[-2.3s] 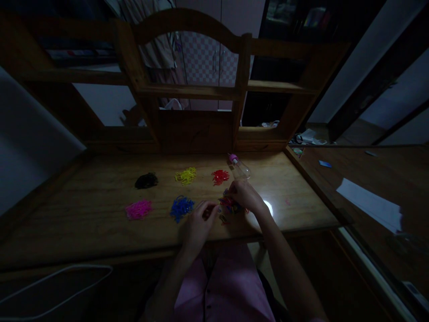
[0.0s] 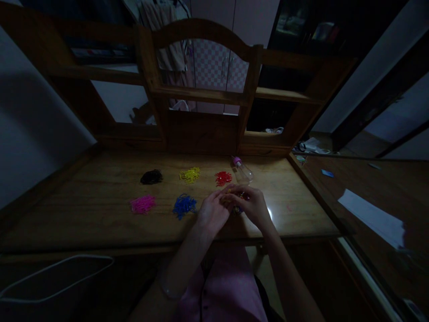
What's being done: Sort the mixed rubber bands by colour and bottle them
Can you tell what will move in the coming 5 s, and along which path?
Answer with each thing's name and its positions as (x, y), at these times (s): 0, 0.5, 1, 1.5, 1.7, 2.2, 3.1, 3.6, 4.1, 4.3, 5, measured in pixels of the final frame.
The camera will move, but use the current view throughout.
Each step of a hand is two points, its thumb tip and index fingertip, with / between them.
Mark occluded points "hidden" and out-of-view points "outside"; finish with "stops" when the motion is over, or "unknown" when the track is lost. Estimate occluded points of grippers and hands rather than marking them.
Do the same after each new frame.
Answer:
left hand: (223, 191)/(230, 186) (214, 187)/(216, 182) (182, 158)/(191, 160) (214, 202)/(212, 201) (205, 187)/(203, 187) (223, 207)/(223, 205) (237, 206)/(236, 207) (242, 189)/(247, 189) unknown
right hand: (230, 195)/(229, 193) (248, 192)/(241, 188) (261, 199)/(256, 199) (263, 200)/(258, 201) stops

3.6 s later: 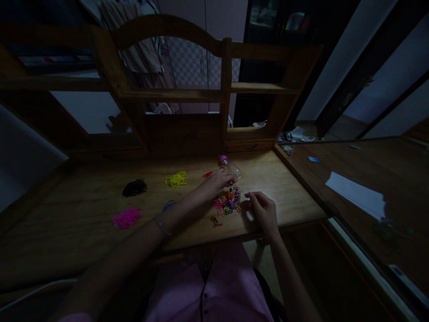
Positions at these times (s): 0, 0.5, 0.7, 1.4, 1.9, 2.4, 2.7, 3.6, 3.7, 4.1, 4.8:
right hand: (252, 194)/(247, 197) (252, 195)/(246, 197) (252, 195)/(246, 197) (250, 195)/(246, 197) (250, 195)/(246, 197) (250, 195)/(245, 198) (250, 196)/(245, 198) (248, 195)/(244, 196) (244, 195)/(240, 194) (225, 197)/(223, 195) (229, 199)/(228, 198)

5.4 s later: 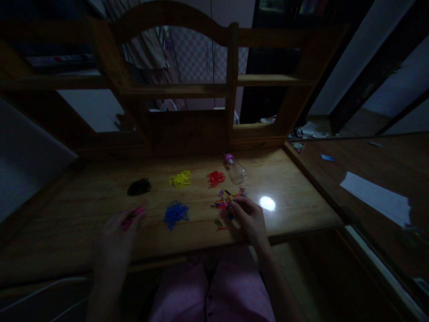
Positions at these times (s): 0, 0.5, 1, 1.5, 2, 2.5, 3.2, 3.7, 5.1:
blue rubber band: hidden hidden hidden hidden (230, 204) (217, 204) (170, 210) hidden hidden
right hand: (234, 203)/(233, 201) (232, 205)/(231, 202) (230, 207)/(228, 205) (231, 205)/(231, 205) (234, 205)/(231, 203) (239, 201)/(235, 203) (238, 201)/(234, 204) (237, 201)/(233, 204) (276, 200)/(270, 202)

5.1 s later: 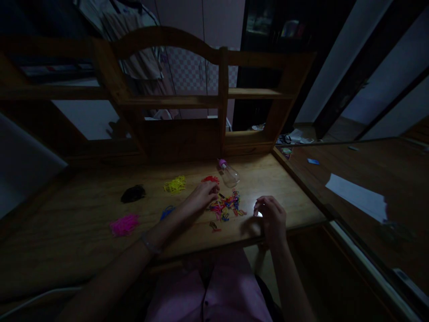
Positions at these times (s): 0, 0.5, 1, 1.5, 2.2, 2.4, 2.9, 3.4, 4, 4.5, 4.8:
yellow rubber band: hidden hidden hidden hidden (227, 192) (229, 192) (226, 191) (173, 188) hidden hidden hidden
left hand: (218, 196)/(221, 192) (220, 195)/(222, 194) (228, 199)/(228, 198) (227, 195)/(229, 195) (230, 196)/(229, 193) (230, 195)/(230, 193) (228, 193)/(229, 192) (170, 191)/(173, 186) (172, 185)/(178, 179) (216, 209)/(224, 205) (211, 209)/(218, 206)
right hand: (266, 200)/(260, 202) (263, 200)/(258, 202) (260, 200)/(256, 203) (261, 200)/(256, 203) (258, 200)/(253, 204) (257, 200)/(252, 204) (257, 201)/(252, 204) (253, 200)/(249, 204) stops

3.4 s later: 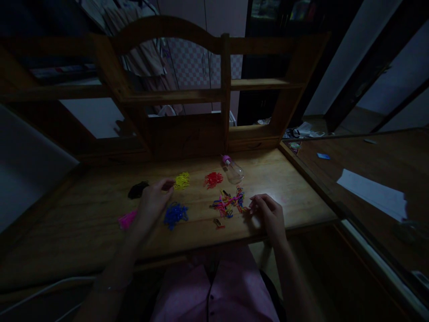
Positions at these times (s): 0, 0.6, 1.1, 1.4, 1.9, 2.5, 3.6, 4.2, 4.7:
left hand: (173, 188)/(176, 183) (175, 182)/(181, 176) (219, 206)/(227, 202) (214, 206)/(221, 203) (221, 211)/(225, 208) (222, 211)/(225, 209) (220, 203)/(221, 203) (221, 207)/(224, 202) (225, 207)/(225, 207)

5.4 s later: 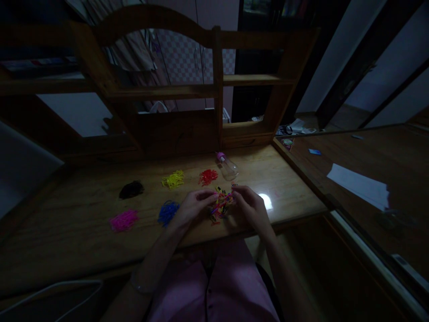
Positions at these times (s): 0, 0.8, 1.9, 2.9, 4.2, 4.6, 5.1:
small bunch of pink rubber bands: (219, 195) (218, 197) (186, 213) (195, 206) (108, 227) hidden hidden
left hand: (219, 196)/(220, 195) (219, 196)/(218, 193) (184, 212)/(188, 205) (196, 209)/(196, 203) (101, 231)/(102, 226) (190, 183)/(194, 181) (206, 185)/(210, 184)
right hand: (237, 193)/(233, 189) (219, 204)/(221, 196) (182, 173)/(178, 175) (197, 210)/(193, 202) (137, 203)/(131, 200) (240, 186)/(239, 182) (254, 191)/(252, 187)

